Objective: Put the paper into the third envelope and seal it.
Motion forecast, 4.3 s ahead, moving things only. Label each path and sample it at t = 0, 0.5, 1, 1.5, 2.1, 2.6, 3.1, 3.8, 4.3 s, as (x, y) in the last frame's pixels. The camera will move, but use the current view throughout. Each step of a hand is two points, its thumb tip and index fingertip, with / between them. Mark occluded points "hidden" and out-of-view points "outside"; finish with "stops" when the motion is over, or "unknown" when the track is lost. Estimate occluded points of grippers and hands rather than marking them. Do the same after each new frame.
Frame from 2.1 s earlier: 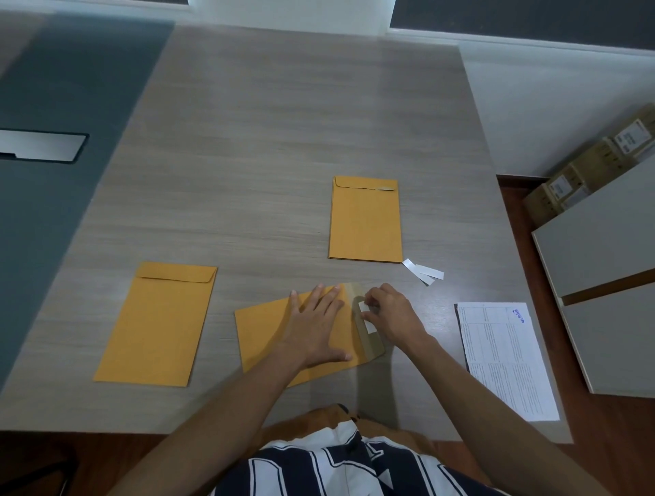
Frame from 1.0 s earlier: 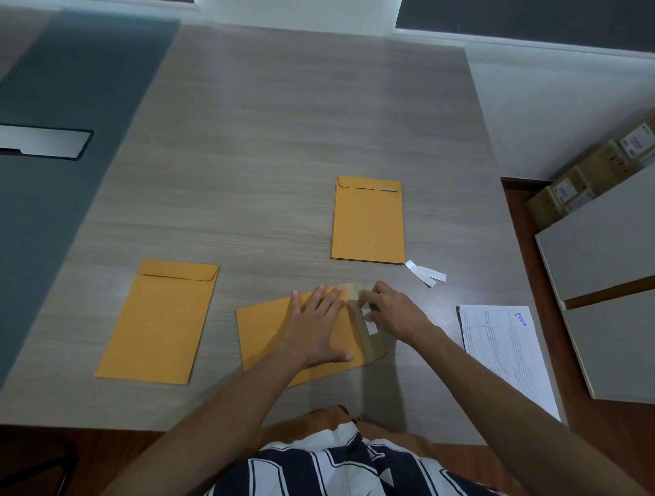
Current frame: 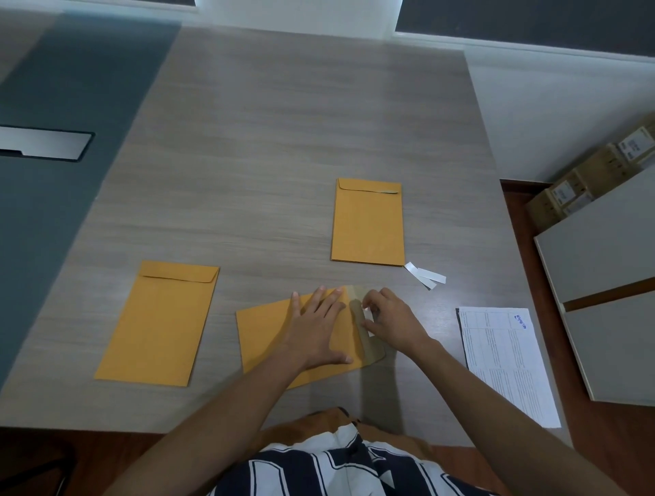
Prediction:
yellow-orange envelope: (305, 336) (306, 336) (344, 356) (344, 360) stops
white adhesive backing strip: (369, 321) (394, 295) (421, 284) stops
left hand: (354, 358)/(343, 303) (353, 357)/(342, 302) (340, 329)/(331, 297) (330, 342)/(323, 298) (319, 334)/(330, 299) (337, 329)/(335, 298) (326, 330)/(327, 302) (324, 330)/(328, 300) (332, 330)/(328, 306)
right hand: (362, 321)/(364, 307) (388, 294)/(396, 285) (371, 310)/(381, 277) (357, 343)/(359, 322) (367, 335)/(355, 305) (385, 342)/(373, 306) (382, 342)/(374, 307) (357, 336)/(357, 305) (374, 338)/(374, 309)

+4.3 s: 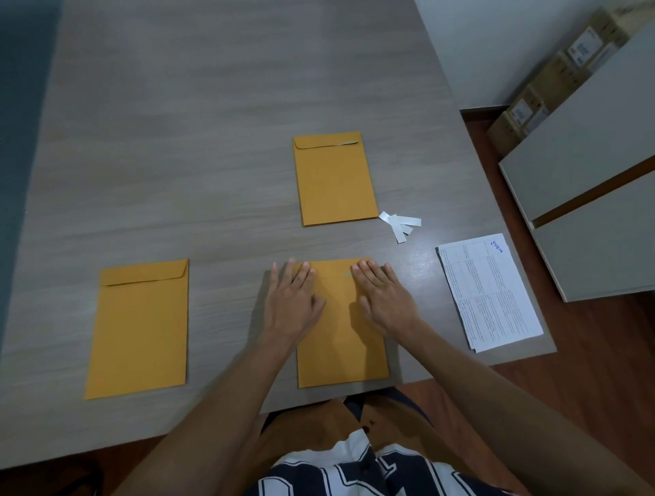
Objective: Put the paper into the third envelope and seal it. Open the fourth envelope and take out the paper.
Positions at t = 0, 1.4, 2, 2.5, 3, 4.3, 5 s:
yellow-orange envelope: (340, 321) (341, 324) (338, 222) (334, 181) (334, 185) (332, 176) (334, 178)
yellow-orange envelope: (139, 327) (139, 327) (139, 327) (139, 327) (139, 327) (139, 327) (159, 323)
left hand: (318, 296)/(310, 273) (318, 282)/(308, 273) (303, 176)/(295, 166) (303, 140)/(294, 133) (304, 150)/(315, 141) (301, 152)/(293, 136) (143, 296)/(122, 282)
right hand: (361, 294)/(357, 266) (350, 276)/(357, 259) (351, 171)/(361, 159) (344, 135)/(350, 122) (349, 141)/(344, 143) (340, 157)/(339, 139) (188, 273)/(183, 250)

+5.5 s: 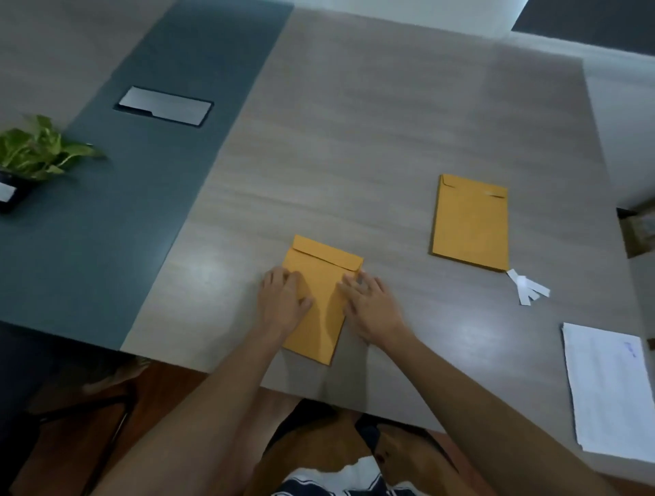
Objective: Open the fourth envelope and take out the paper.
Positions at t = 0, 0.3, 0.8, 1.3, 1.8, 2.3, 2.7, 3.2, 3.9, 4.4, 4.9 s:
yellow-orange envelope: (315, 300) (379, 319) (400, 326) (400, 324) (397, 332) (394, 326) stops
white adhesive backing strip: hidden hidden hidden (477, 304) (475, 310) (470, 315) stops
left hand: (312, 297)/(296, 277) (397, 317)/(382, 279) (437, 347)/(435, 291) (423, 348)/(439, 297) (450, 327)/(457, 278) (440, 327)/(458, 281) stops
right hand: (344, 301)/(341, 284) (419, 334)/(416, 327) (463, 339)/(479, 327) (496, 337)/(495, 337) (478, 322)/(478, 304) (469, 318)/(470, 301) (469, 309)/(472, 305) (468, 308)/(471, 301) (469, 309)/(463, 301) (465, 309)/(466, 301) (463, 311)/(464, 302)

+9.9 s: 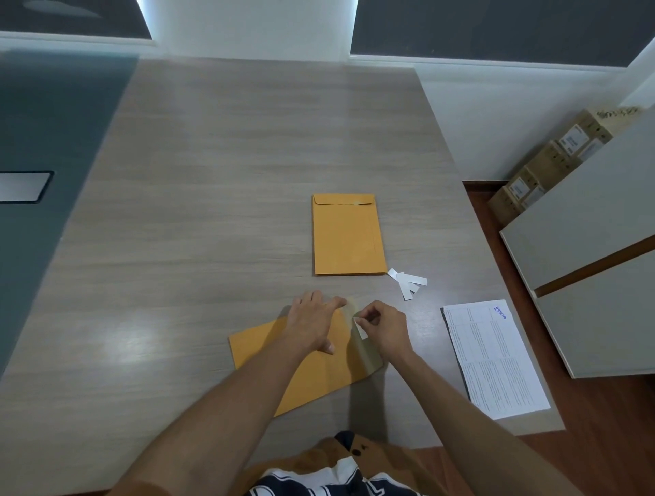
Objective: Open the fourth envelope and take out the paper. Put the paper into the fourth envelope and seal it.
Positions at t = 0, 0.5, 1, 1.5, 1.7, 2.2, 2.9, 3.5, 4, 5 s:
yellow-orange envelope: (304, 356) (298, 350) (289, 347) stops
stack of printed paper sheets: (494, 358) (494, 358) (494, 358) (493, 361) (497, 361) (498, 362) (497, 365) (479, 314) (480, 321) (469, 335)
white adhesive backing strip: (361, 328) (403, 292) stops
left hand: (337, 346)/(342, 296) (333, 346)/(345, 296) (410, 349)/(409, 333) (485, 346)/(469, 349) (483, 342)/(474, 341) (492, 340)/(466, 333) (493, 352)/(475, 333) (459, 314)/(448, 299) (439, 328)/(442, 306) (434, 342)/(429, 327)
right hand: (358, 320)/(361, 319) (412, 290)/(413, 279) (502, 340)/(517, 331) (500, 371)/(530, 359) (502, 371)/(533, 359) (501, 374)/(532, 363) (501, 377)/(529, 362) (497, 339)/(503, 325) (505, 338)/(514, 323) (482, 351)/(494, 344)

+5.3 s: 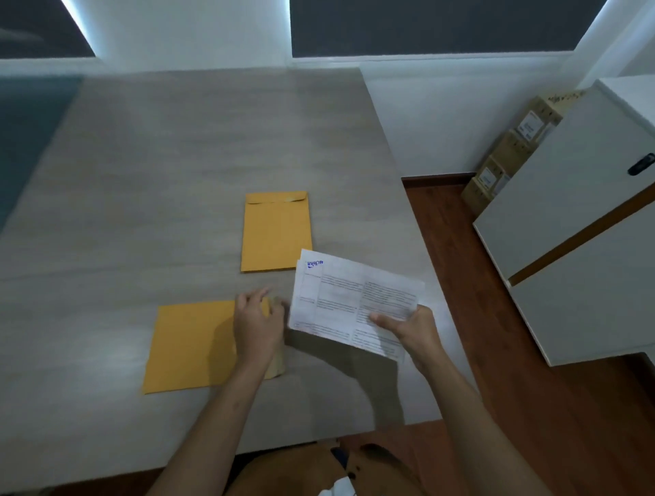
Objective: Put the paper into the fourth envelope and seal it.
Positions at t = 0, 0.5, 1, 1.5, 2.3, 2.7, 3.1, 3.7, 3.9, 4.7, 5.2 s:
yellow-orange envelope: (210, 345) (212, 343) (210, 343) (205, 344) (203, 349) (200, 355) (206, 357) (214, 363) stops
stack of printed paper sheets: (354, 304) (320, 317) (298, 334) (286, 334) (282, 342) (265, 354) hidden hidden hidden hidden hidden
left hand: (274, 306)/(269, 290) (271, 335)/(233, 322) (263, 340)/(234, 323) (250, 385)/(248, 296) (251, 385)/(259, 299) (255, 387)/(257, 300) (260, 384)/(258, 298) (246, 347)/(240, 306) (216, 324)/(221, 298) (235, 339)/(248, 306) (259, 365)/(274, 331)
right hand: (371, 321)/(381, 307) (339, 324)/(347, 313) (314, 347)/(318, 328) (306, 330)/(305, 321) (286, 330)/(285, 328) (260, 337)/(259, 341) (258, 339)/(254, 340) (265, 322)/(274, 310) (254, 349)/(257, 335) (263, 349)/(270, 335) (284, 367)/(288, 346)

